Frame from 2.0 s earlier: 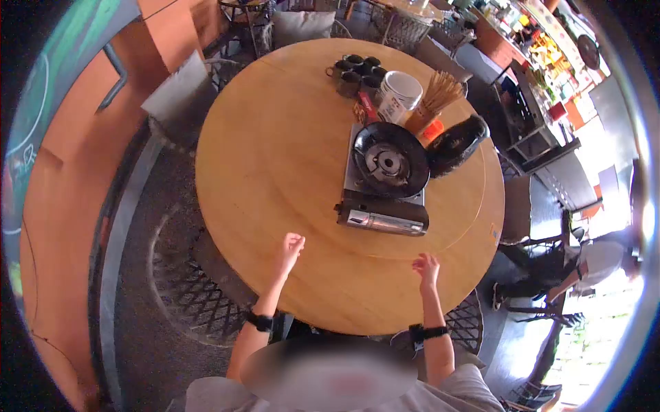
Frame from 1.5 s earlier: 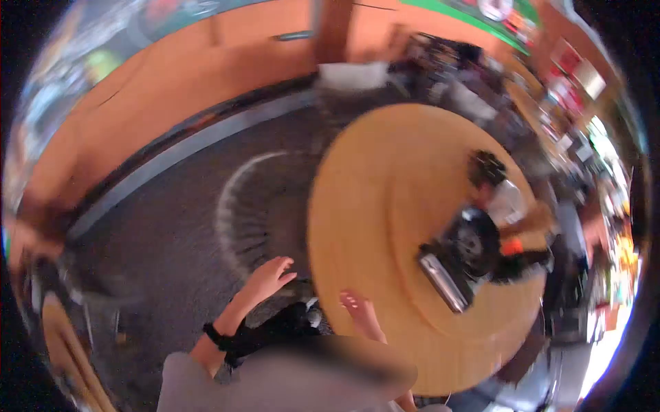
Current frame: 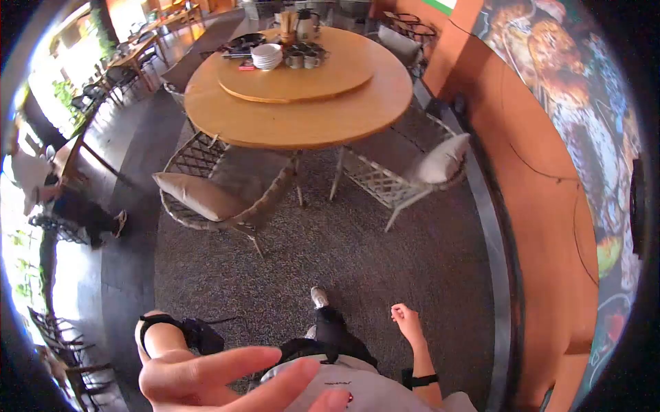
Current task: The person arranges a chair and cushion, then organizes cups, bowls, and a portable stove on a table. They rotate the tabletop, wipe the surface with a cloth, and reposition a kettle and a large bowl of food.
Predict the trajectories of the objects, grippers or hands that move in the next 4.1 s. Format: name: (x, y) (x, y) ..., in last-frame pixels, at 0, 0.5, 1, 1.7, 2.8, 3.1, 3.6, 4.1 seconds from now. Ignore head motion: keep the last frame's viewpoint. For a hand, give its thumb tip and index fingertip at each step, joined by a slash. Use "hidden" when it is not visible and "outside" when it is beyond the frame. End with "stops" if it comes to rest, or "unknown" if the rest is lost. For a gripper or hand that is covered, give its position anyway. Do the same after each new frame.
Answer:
round wooden turntable: (295, 67) (295, 67) (295, 67) (295, 67) (295, 67) (282, 74) stops
left hand: outside (153, 170)/(138, 107) (98, 185)/(96, 175) (127, 125)/(129, 124) (171, 67)/(173, 69) (187, 57)/(188, 59) (213, 48)/(214, 51) (226, 53)/(227, 55)
right hand: (394, 311)/(395, 309) (334, 254)/(337, 254) (198, 221)/(203, 219) (155, 180)/(160, 182) (206, 84)/(207, 89) (220, 77)/(222, 81) (224, 75)/(225, 78) (241, 92)/(240, 98)

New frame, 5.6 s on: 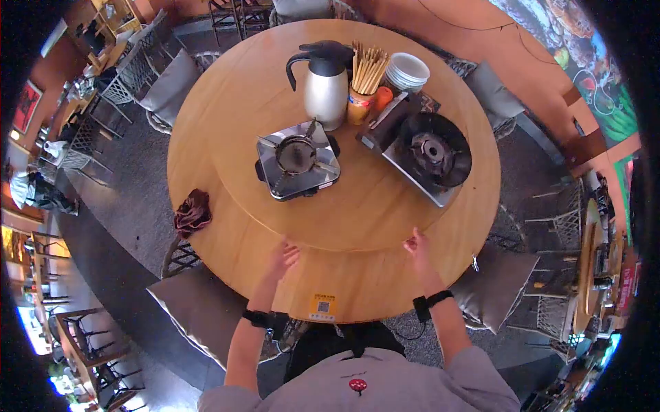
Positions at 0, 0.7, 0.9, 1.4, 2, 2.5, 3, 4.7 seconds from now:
dark brown cleaning cloth: (192, 213) (192, 213) (192, 213) (192, 213) (196, 212) (256, 265) (352, 325) outside
round wooden turntable: (335, 149) (338, 144) (337, 144) (333, 150) (347, 139) stops
left hand: (282, 239)/(289, 242) (272, 227)/(279, 232) (271, 227)/(278, 232) (244, 233)/(238, 233) (205, 215)/(192, 201) (278, 276)/(268, 256) (362, 338)/(365, 318) outside/(458, 401)
right hand: (415, 228)/(412, 234) (408, 233)/(405, 236) (422, 229)/(418, 233) (403, 238)/(400, 239) (427, 266)/(425, 267) (384, 291)/(382, 292) (405, 333)/(399, 326) outside/(450, 408)

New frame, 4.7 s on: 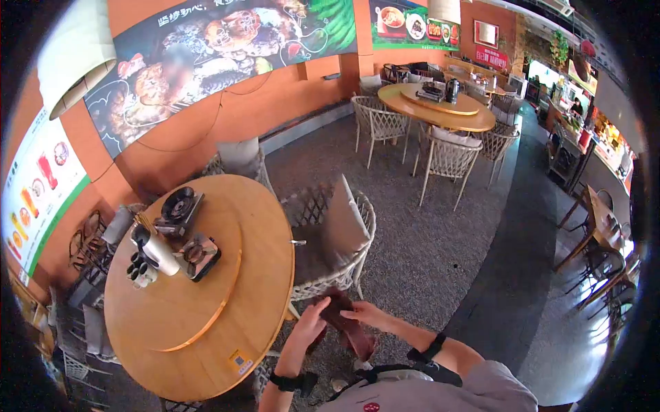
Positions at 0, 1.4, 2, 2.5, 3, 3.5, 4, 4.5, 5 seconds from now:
dark brown cleaning cloth: (343, 321) (362, 322) (368, 330) (373, 329) (385, 328) (430, 322) (473, 273) (488, 234) (500, 191)
left hand: (330, 314)/(326, 303) (234, 340)/(227, 306) (354, 328)/(359, 328) (362, 319)/(365, 315) (327, 330)/(327, 328) (340, 332)/(345, 333) (431, 289)/(423, 279) (466, 226)/(464, 224) (493, 169)/(492, 168)
right hand: (345, 309)/(341, 314) (359, 305)/(363, 311) (371, 307)/(369, 311) (376, 335)/(365, 322) (398, 334)/(393, 318) (436, 314)/(428, 302) (466, 283)/(459, 266) (499, 234)/(492, 229) (511, 208)/(508, 205)

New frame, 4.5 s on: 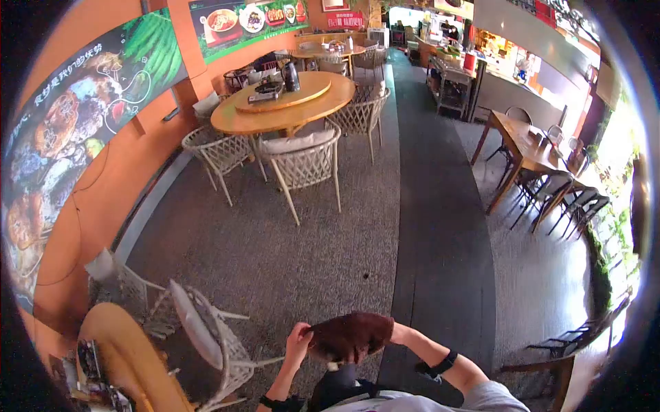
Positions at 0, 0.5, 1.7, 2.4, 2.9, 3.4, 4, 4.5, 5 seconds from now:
dark brown cleaning cloth: (351, 336) (367, 229) (410, 88) (412, 73) (406, 64) (401, 60) (378, 46) (363, 43) (355, 46)
left hand: (312, 333)/(309, 329) (342, 198)/(340, 195) (408, 76)/(408, 76) (407, 60)/(407, 60) (386, 49)/(386, 50) (385, 19)/(383, 17) (376, 27)/(370, 25) (364, 40)/(361, 39) (356, 42)/(353, 41)
right hand: (365, 340)/(352, 331) (394, 232)/(390, 227) (409, 85)/(410, 83) (414, 67)/(411, 65) (407, 59)/(404, 58) (400, 56)/(398, 55) (379, 42)/(378, 41) (374, 25)/(375, 24) (365, 29)/(366, 26)

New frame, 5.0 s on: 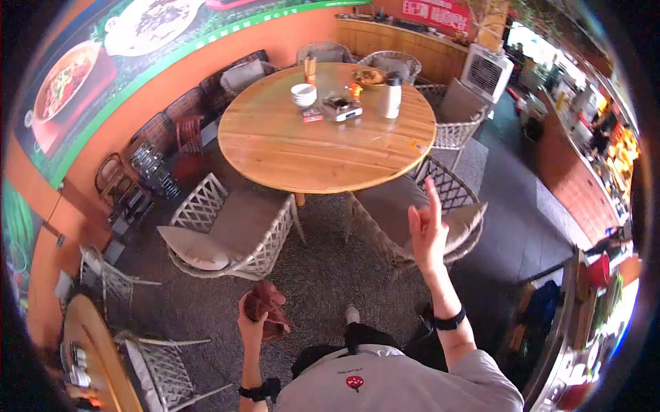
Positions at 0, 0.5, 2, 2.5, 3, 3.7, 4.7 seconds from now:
dark brown cleaning cloth: (268, 308) (261, 307) (290, 257) (284, 166) (286, 167) (286, 167) (264, 154)
woven armchair with gray cushions: (235, 233) (235, 233) (235, 233) (235, 233) (230, 237) (217, 217) (212, 197)
left hand: (266, 314)/(249, 296) (260, 311)/(240, 296) (244, 288)/(240, 282) (215, 265)/(212, 268) (200, 250)/(199, 261) (184, 231)/(184, 240) (229, 172)/(228, 169)
right hand: (413, 209)/(433, 180) (307, 226)/(296, 205) (282, 253)/(281, 236) (278, 163)/(278, 148) (282, 211)/(290, 211) (263, 203)/(265, 204) (257, 155)/(252, 143)

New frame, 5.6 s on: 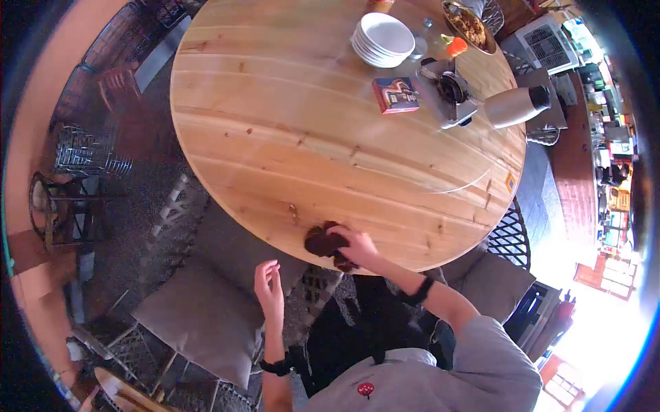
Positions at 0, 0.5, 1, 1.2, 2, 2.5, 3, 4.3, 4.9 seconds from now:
dark brown cleaning cloth: (330, 244) (402, 251) (427, 230) (423, 228) (453, 181) (417, 172) (425, 165) (390, 140) (421, 169)
round glass turntable: (387, 88) (387, 88) (387, 88) (387, 88) (402, 104) (407, 102) (399, 99) (380, 87) (374, 88)
left hand: (275, 270)/(275, 264) (401, 242)/(392, 233) (411, 231)/(406, 229) (387, 212)/(382, 210) (340, 147)/(327, 144) (343, 157)/(336, 159) (381, 176)/(374, 177) (344, 163)/(345, 169) (312, 163)/(312, 161)
right hand: (339, 249)/(330, 232) (426, 253)/(419, 240) (470, 215)/(477, 210) (434, 225)/(448, 211) (461, 162)/(478, 153) (420, 169)/(431, 144) (424, 146)/(434, 128) (383, 113)/(393, 94) (408, 164)/(409, 143)

